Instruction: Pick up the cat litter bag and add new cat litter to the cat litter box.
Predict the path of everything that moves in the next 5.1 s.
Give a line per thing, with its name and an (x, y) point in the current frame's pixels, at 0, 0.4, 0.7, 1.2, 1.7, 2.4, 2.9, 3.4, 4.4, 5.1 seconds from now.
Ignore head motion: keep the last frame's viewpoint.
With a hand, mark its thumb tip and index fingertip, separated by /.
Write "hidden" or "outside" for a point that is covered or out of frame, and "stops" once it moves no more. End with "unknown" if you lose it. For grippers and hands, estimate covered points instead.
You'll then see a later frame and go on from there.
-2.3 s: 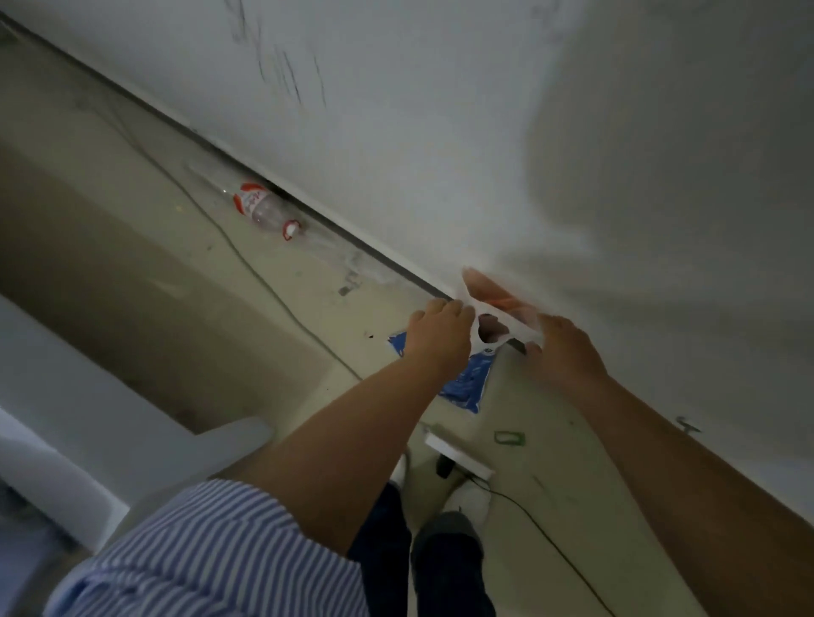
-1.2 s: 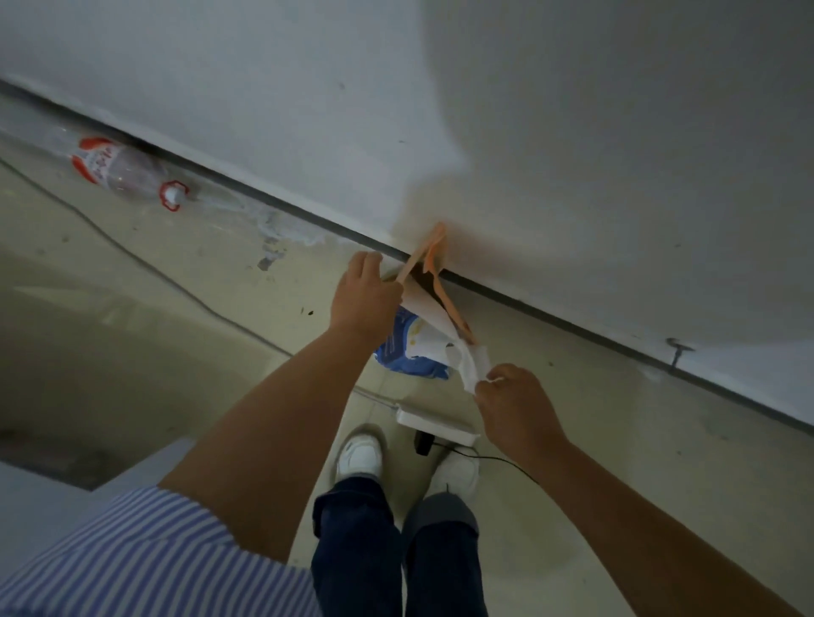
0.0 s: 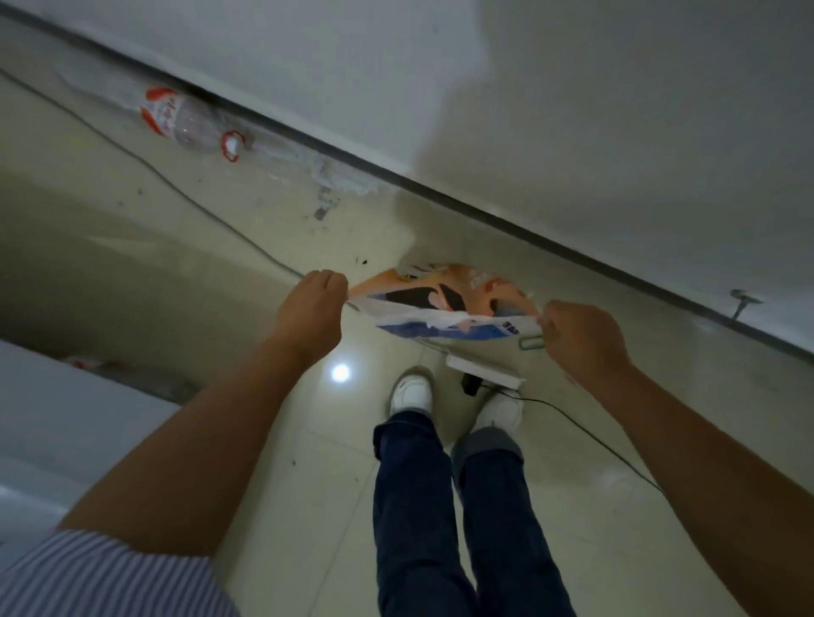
orange and blue cat litter bag: (443, 305) (446, 335) (459, 329) (432, 300) (424, 318) (512, 368) (585, 604) outside outside outside
left hand: (306, 340)/(327, 326) (373, 378)/(402, 311) (444, 364)/(455, 307) (461, 341)/(462, 334) (472, 345)/(463, 350) outside/(723, 611) outside outside outside outside
right hand: (551, 318)/(550, 324) (533, 411)/(540, 410) (544, 380)/(546, 379) (550, 332)/(555, 339) (534, 362)/(524, 361) (681, 602)/(658, 571) outside outside outside outside

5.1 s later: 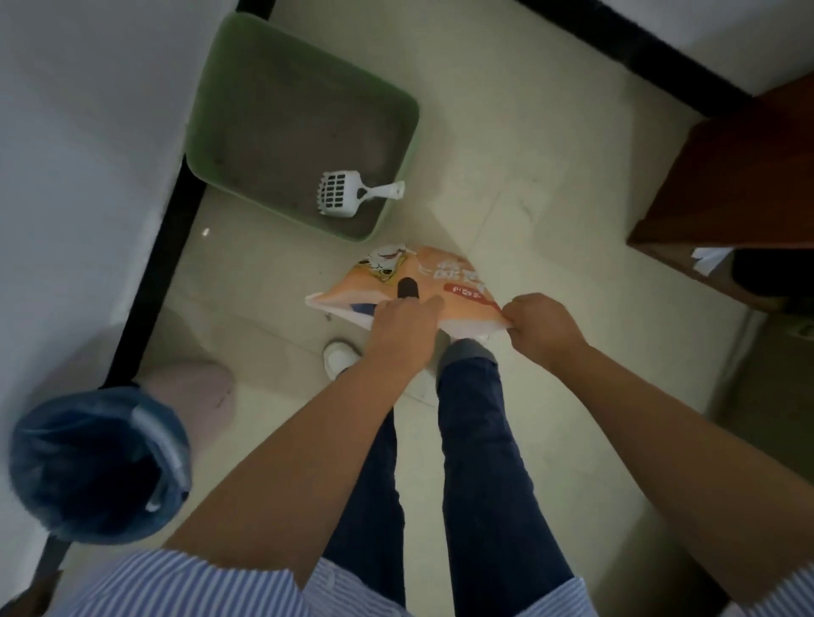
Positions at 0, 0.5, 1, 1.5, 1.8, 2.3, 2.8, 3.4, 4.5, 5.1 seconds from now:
orange and blue cat litter bag: (413, 282) (409, 229) (387, 243) (387, 288) (358, 305) (351, 292) (374, 290) (340, 269) (354, 265) (365, 265)
left hand: (418, 313)/(428, 302) (404, 242)/(399, 255) (393, 259)/(389, 283) (363, 315)/(368, 327) (320, 355)/(316, 329) (330, 323)/(345, 292) (325, 293)/(325, 303) (317, 326)/(323, 293) (352, 277)/(345, 277) (378, 269)/(375, 272)
right hand: (514, 318)/(508, 314) (474, 256)/(480, 269) (448, 243)/(452, 243) (458, 299)/(456, 310) (396, 331)/(399, 345) (385, 339)/(383, 344) (411, 351)/(425, 321) (390, 318)/(391, 324) (420, 354)/(444, 349) (449, 345)/(450, 349)

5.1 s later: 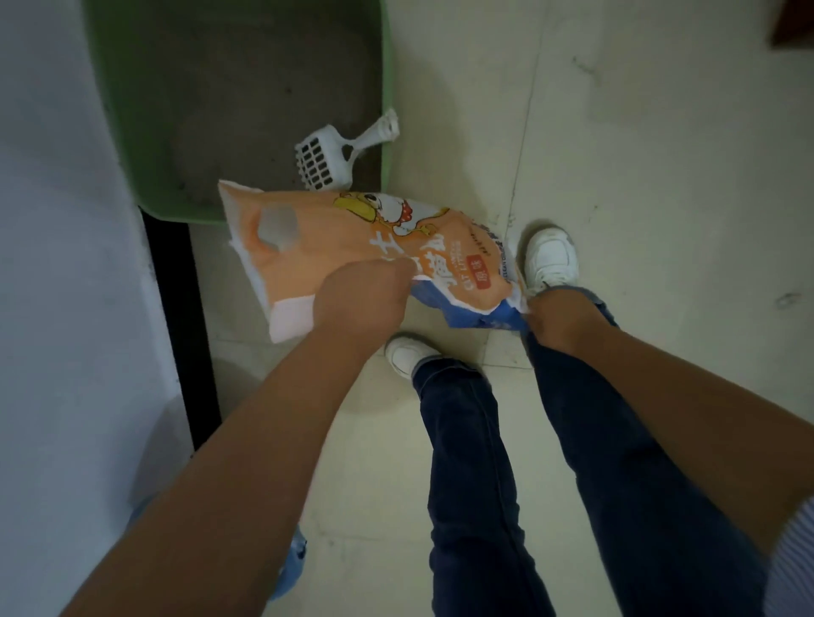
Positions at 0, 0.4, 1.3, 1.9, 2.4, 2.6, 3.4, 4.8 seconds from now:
orange and blue cat litter bag: (382, 254) (404, 248) (386, 190) (371, 189) (353, 194) (336, 196) (248, 185) (447, 243)
left hand: (398, 262)/(397, 265) (336, 246)/(357, 226) (233, 158)/(270, 138) (208, 187)/(236, 156) (144, 318)/(181, 265) (163, 315)/(194, 255) (46, 130)/(98, 100) (262, 180)/(305, 142)
right hand: (535, 314)/(537, 315) (571, 330)/(581, 336) (616, 276)/(657, 338) (579, 287)/(592, 304) (580, 285)/(603, 318) (565, 294)/(588, 325) (459, 302)/(511, 341) (664, 385)/(674, 394)

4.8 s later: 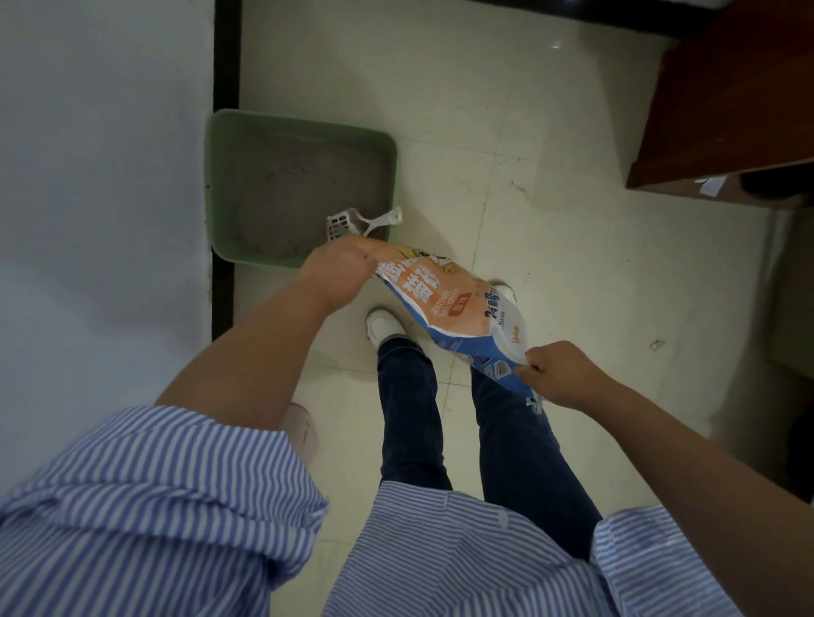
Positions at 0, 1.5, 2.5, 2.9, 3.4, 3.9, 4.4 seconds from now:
orange and blue cat litter bag: (432, 295) (433, 271) (416, 236) (346, 226) (347, 273) (403, 297) (427, 271)
left hand: (355, 263)/(370, 245) (358, 235)/(371, 218) (330, 188)/(346, 173) (260, 192)/(275, 167) (264, 247)/(273, 229) (326, 264)/(343, 247) (385, 271)/(383, 272)
right hand: (518, 358)/(528, 367) (516, 338)/(522, 346) (496, 305)/(512, 327) (432, 289)/(452, 307) (431, 327)/(449, 348) (485, 357)/(501, 379) (526, 327)/(531, 332)

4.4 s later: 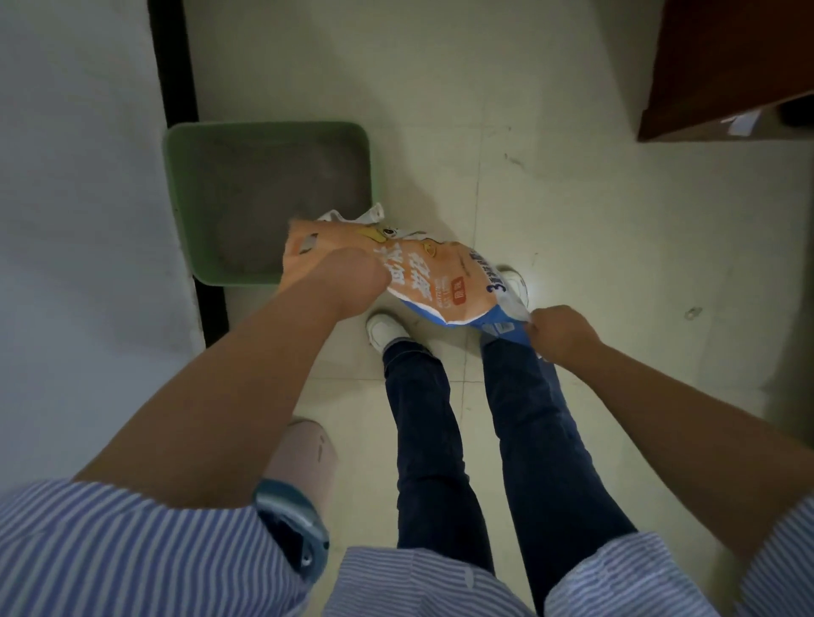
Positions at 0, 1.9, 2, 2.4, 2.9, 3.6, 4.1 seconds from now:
orange and blue cat litter bag: (410, 274) (438, 298) (441, 295) (440, 305) (411, 286) (423, 300) (412, 323)
right hand: (531, 324)/(538, 327) (492, 296)/(480, 294) (470, 300)/(467, 295) (490, 314)/(484, 312) (503, 286)/(502, 276) (522, 317)/(532, 321) (505, 338)/(522, 339)

